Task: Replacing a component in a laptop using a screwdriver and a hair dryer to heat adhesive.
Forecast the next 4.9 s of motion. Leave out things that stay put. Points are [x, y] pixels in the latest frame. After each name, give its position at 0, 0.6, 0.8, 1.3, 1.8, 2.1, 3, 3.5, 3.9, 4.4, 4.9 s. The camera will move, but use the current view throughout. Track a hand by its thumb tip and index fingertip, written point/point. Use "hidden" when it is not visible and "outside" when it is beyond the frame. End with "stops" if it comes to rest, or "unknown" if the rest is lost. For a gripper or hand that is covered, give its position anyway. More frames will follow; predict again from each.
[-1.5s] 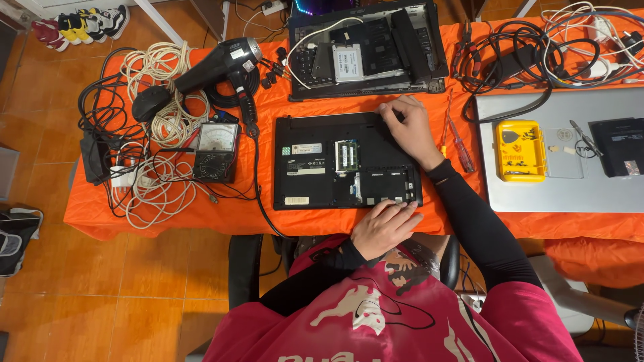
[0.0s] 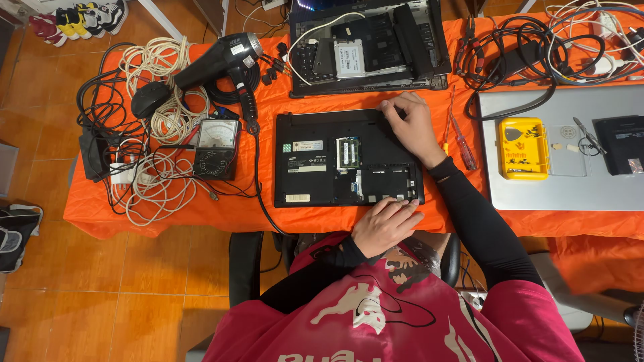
yellow and red handled screwdriver: [446, 141] [446, 141] [446, 141] [446, 141] [446, 141] [446, 141] [446, 141] [446, 141] [446, 141] [446, 141] [458, 159]
left hand: [414, 227]/[418, 211] [412, 247]/[418, 206] [366, 220]/[353, 165] [335, 209]/[322, 158] [331, 204]/[318, 154] [343, 206]/[331, 158] [370, 205]/[352, 160] [401, 243]/[402, 199] [395, 236]/[404, 207] [389, 235]/[408, 214] [392, 234]/[408, 219]
right hand: [385, 104]/[382, 107] [384, 104]/[383, 108] [386, 105]/[385, 108] [392, 98]/[388, 106] [395, 96]/[388, 106] [396, 99]/[388, 102] [449, 152]/[462, 141] [467, 174]/[477, 167] [471, 174]/[483, 168] [471, 181]/[482, 176] [462, 178]/[471, 174]

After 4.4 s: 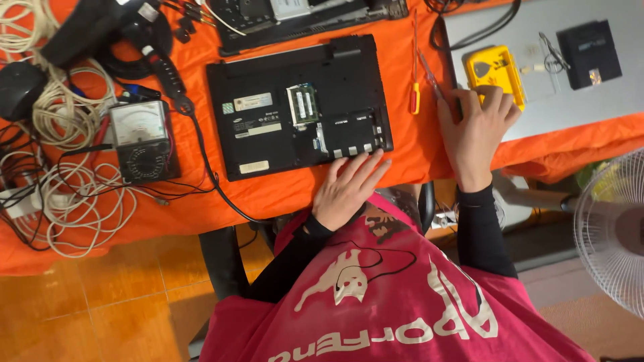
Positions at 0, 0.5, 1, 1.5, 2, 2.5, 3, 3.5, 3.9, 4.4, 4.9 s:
yellow and red handled screwdriver: [416, 86] [435, 85] [525, 48] [472, 66] [456, 68] [464, 64] [444, 61] [415, 79] [411, 80] [414, 89] [417, 90]
left hand: [368, 183]/[386, 158] [371, 181]/[385, 162] [372, 182]/[387, 160] [393, 194]/[391, 138] [394, 195]/[387, 135] [394, 195]/[389, 134] [396, 190]/[389, 131] [394, 193]/[387, 134] [393, 197]/[386, 138] stops
right hand: [444, 107]/[455, 98] [435, 105]/[444, 99] [550, 45]/[549, 29] [499, 55]/[495, 32] [473, 59]/[492, 27] [470, 62]/[503, 32] [442, 63]/[467, 35] [407, 78]/[427, 52] [409, 80]/[420, 58] [399, 83]/[414, 68] [398, 88]/[410, 71]

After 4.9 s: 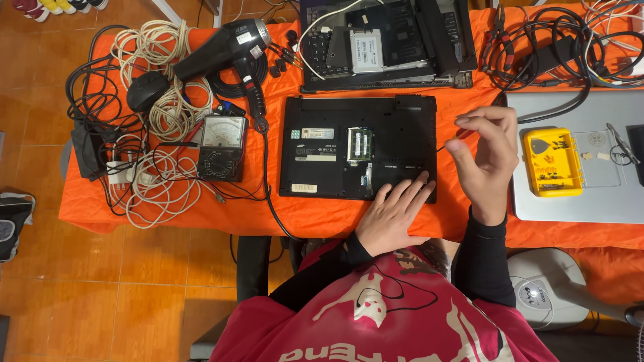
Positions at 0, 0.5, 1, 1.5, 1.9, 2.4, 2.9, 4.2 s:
yellow and red handled screwdriver: [463, 136] [462, 136] [463, 136] [461, 138] [461, 139] [463, 137] [467, 140] [448, 145]
left hand: [427, 240]/[429, 184] [428, 240]/[428, 183] [433, 242]/[429, 183] [433, 242]/[429, 184] [433, 241]/[430, 184] [434, 242]/[430, 184] [433, 241]/[431, 184] [444, 152]/[449, 132]
right hand: [448, 136]/[461, 124] [464, 132]/[460, 129] [453, 133]/[457, 128] [445, 137]/[453, 128] [464, 134]/[466, 123] [464, 133]/[469, 122] [456, 134]/[466, 126] [451, 146]/[463, 128]

